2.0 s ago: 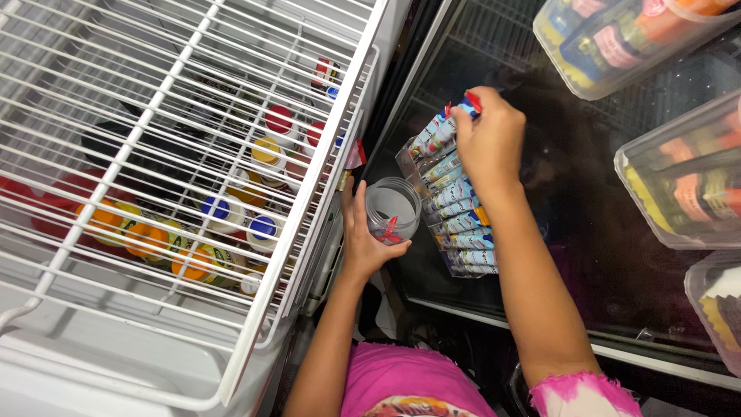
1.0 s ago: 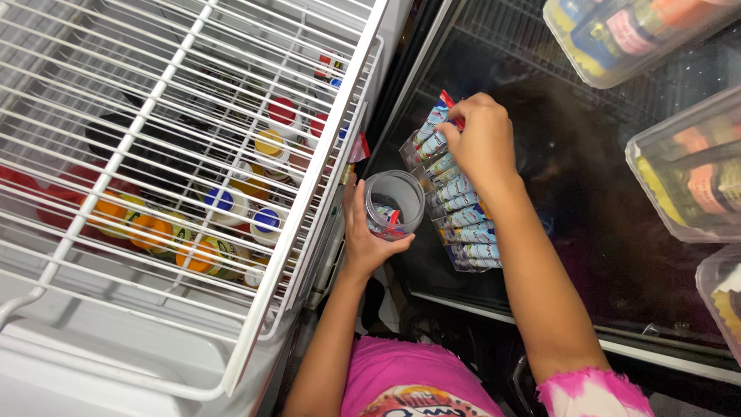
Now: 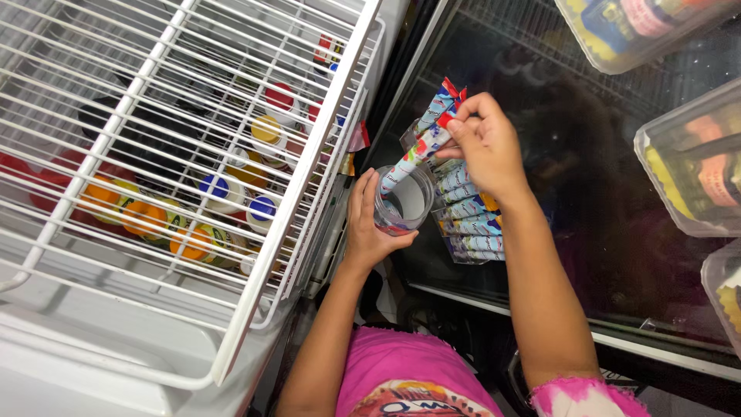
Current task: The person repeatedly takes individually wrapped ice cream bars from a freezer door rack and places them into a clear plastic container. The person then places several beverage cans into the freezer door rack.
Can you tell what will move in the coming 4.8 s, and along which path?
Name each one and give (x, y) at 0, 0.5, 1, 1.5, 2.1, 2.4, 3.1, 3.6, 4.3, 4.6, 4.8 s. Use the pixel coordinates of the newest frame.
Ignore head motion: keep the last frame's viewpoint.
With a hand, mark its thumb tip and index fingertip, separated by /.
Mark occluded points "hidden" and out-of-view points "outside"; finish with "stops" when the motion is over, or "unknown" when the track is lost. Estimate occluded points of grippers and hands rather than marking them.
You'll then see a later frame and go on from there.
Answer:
clear plastic jar: (403, 199) (406, 207) (402, 217) (405, 212) (399, 206) (397, 204) (395, 203) (396, 201) (392, 200) stops
light blue stick packet with red ends: (416, 155) (429, 152) (394, 180) (406, 166) (450, 122) (450, 122) (439, 127) (441, 130) (435, 132) stops
left hand: (414, 233)/(375, 174) (411, 244)/(392, 173) (410, 247)/(395, 184) (413, 241)/(389, 175) (408, 237)/(379, 181) (409, 237)/(378, 181) (407, 236)/(374, 179) (408, 234)/(372, 178) (408, 231)/(366, 179) stops
right hand: (451, 119)/(456, 117) (434, 85)/(426, 94) (366, 164)/(374, 139) (411, 185)/(418, 160) (457, 112)/(461, 96) (463, 113)/(461, 98) (442, 115)/(444, 102) (451, 118)/(461, 102) (433, 98)/(451, 97) (444, 97)/(454, 97) (432, 88)/(457, 74)

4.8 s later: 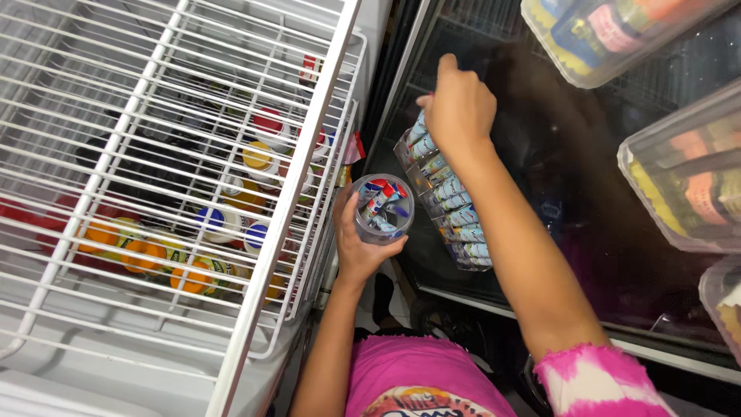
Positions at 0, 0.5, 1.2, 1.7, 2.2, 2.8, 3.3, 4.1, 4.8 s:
clear plastic jar: (383, 208) (384, 208) (384, 210) (380, 204) (369, 202) (389, 196) (389, 193) (374, 194) (359, 204)
light blue stick packet with red ends: hidden hidden (383, 197) (374, 178) (376, 199) (427, 140) (412, 102) (404, 104) (401, 106)
left hand: (405, 237)/(356, 194) (410, 237)/(369, 195) (411, 235)/(368, 191) (407, 228)/(373, 183) (398, 210)/(368, 189) (408, 226)/(379, 181) (405, 226)/(371, 165) (393, 224)/(364, 195) (373, 193)/(358, 193)
right hand: (421, 96)/(445, 81) (393, 194)/(399, 186) (379, 205)/(381, 195) (398, 226)/(400, 207) (391, 248)/(393, 185) (452, 122)/(454, 117) (415, 67)/(424, 60) (409, 75)/(420, 68) (407, 72)/(417, 67)

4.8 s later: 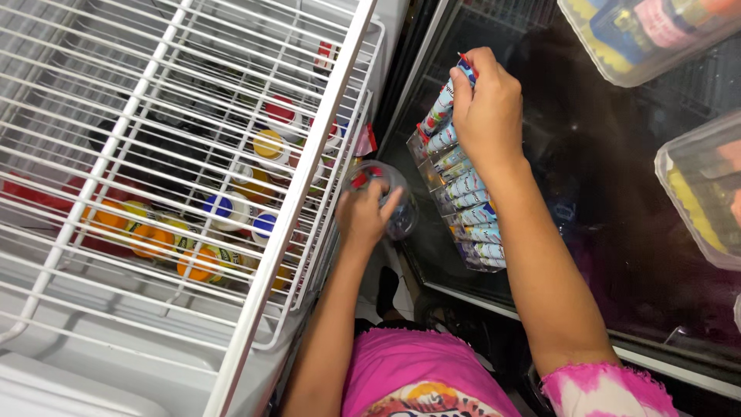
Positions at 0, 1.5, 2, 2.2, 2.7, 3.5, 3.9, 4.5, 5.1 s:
clear plastic jar: (384, 199) (385, 209) (380, 208) (380, 206) (383, 206) (372, 203) (365, 221) (379, 226) (377, 219)
light blue stick packet with red ends: (443, 102) (436, 110) (433, 115) (432, 117) (434, 115) (427, 117) (417, 123) stops
left hand: (399, 189)/(384, 188) (420, 171)/(421, 137) (417, 171)/(414, 135) (416, 169)/(410, 131) (419, 169)/(416, 132) (414, 193)/(396, 179) (415, 257)/(385, 251) (399, 264)/(339, 207) (398, 245)/(345, 206)
right hand: (455, 67)/(465, 63) (446, 83)/(459, 85) (447, 94)/(453, 91) (449, 94)/(456, 93) (448, 99)/(454, 99) (441, 127)/(454, 105) (410, 145)/(424, 130) (408, 213)/(401, 202) (401, 218)/(404, 204)

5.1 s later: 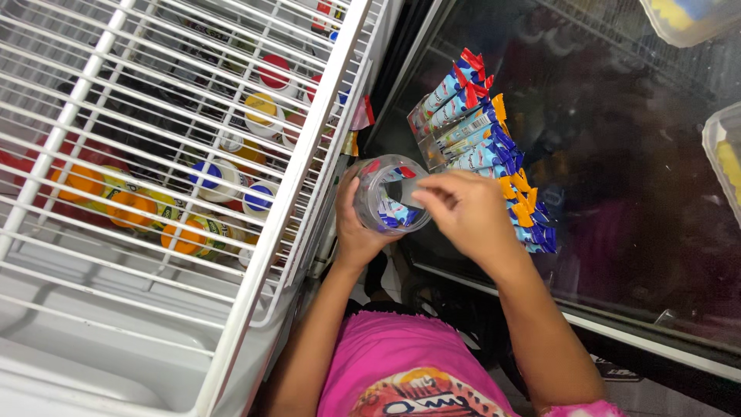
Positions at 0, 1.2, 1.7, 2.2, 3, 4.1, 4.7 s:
clear plastic jar: (389, 196) (385, 188) (388, 184) (378, 184) (377, 186) (388, 190) (381, 191)
light blue stick packet with red ends: (408, 193) (437, 159) (488, 122) (390, 189) (410, 182) (450, 145) (430, 175)
left hand: (409, 225)/(355, 181) (400, 218)/(346, 175) (404, 218)/(349, 169) (389, 203)/(341, 168) (394, 208)/(343, 173) (405, 220)/(352, 177) (429, 217)/(408, 191)
right hand: (418, 198)/(422, 182) (450, 149)/(460, 123) (512, 114)/(521, 100) (396, 206)/(382, 197) (402, 209)/(421, 149) (412, 165)/(427, 143) (413, 177)/(421, 173)

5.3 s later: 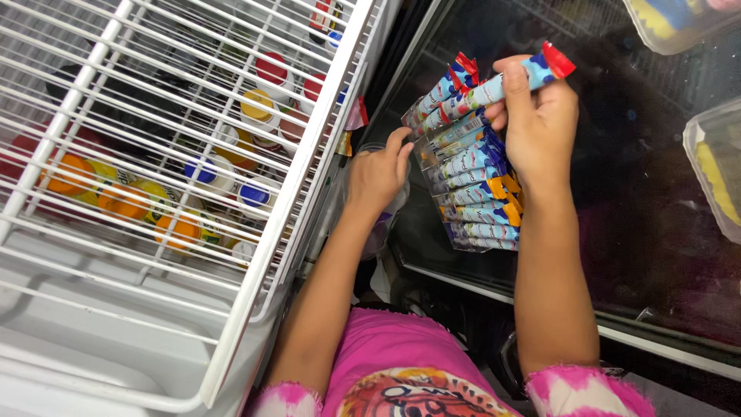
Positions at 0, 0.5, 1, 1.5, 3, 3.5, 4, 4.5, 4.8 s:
clear plastic jar: (370, 199) (378, 197) (378, 201) (376, 196) (357, 207) (362, 206) stops
light blue stick packet with red ends: (489, 93) (477, 124) (457, 138) (451, 145) (448, 134) (448, 134) hidden hidden hidden
light blue stick packet with red ends: hidden hidden hidden hidden (383, 204) (384, 200) (469, 131) (466, 118) (455, 123)
left hand: (411, 146)/(406, 129) (430, 164)/(427, 146) (433, 167)/(432, 139) (426, 167)/(423, 151) (425, 246)/(390, 236) (420, 230)/(390, 225) (409, 181)/(400, 160) (430, 165)/(427, 132) (428, 163)/(421, 132)
right hand: (511, 66)/(494, 72) (485, 104)/(500, 105) (460, 124)/(475, 122) (460, 133)/(472, 127) (399, 192)/(403, 189) (393, 200)/(389, 191) (498, 125)/(508, 96) (496, 104)/(506, 78) (475, 106)/(485, 93)

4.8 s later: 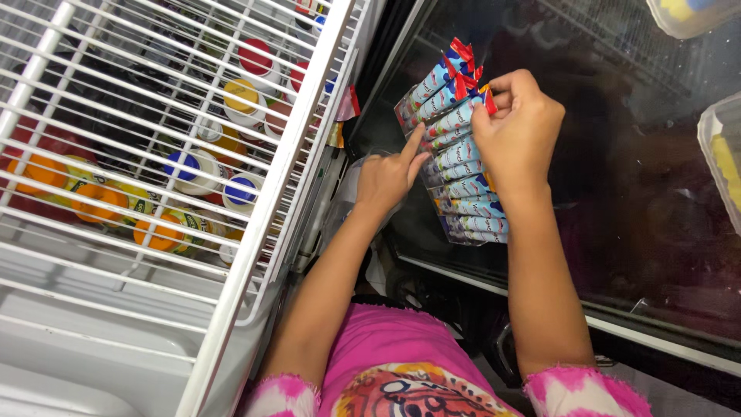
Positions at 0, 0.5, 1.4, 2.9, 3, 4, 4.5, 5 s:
clear plastic jar: (362, 199) (365, 201) (365, 202) (373, 196) (372, 196) (369, 191) (379, 193) (370, 180)
light blue stick packet with red ends: (459, 117) (445, 117) (447, 119) (440, 121) stops
left hand: (428, 158)/(421, 125) (425, 164)/(420, 134) (408, 178)/(400, 155) (422, 162)/(421, 131) (413, 173)/(410, 147) (393, 220)/(336, 185) (395, 222)/(365, 198) (403, 210)/(358, 172)
right hand: (479, 99)/(490, 86) (465, 102)/(475, 93) (477, 114)/(483, 106) (456, 150)/(468, 131) (433, 173)/(443, 162) (407, 188)/(404, 160) (374, 232)/(365, 203) (413, 179)/(411, 164)

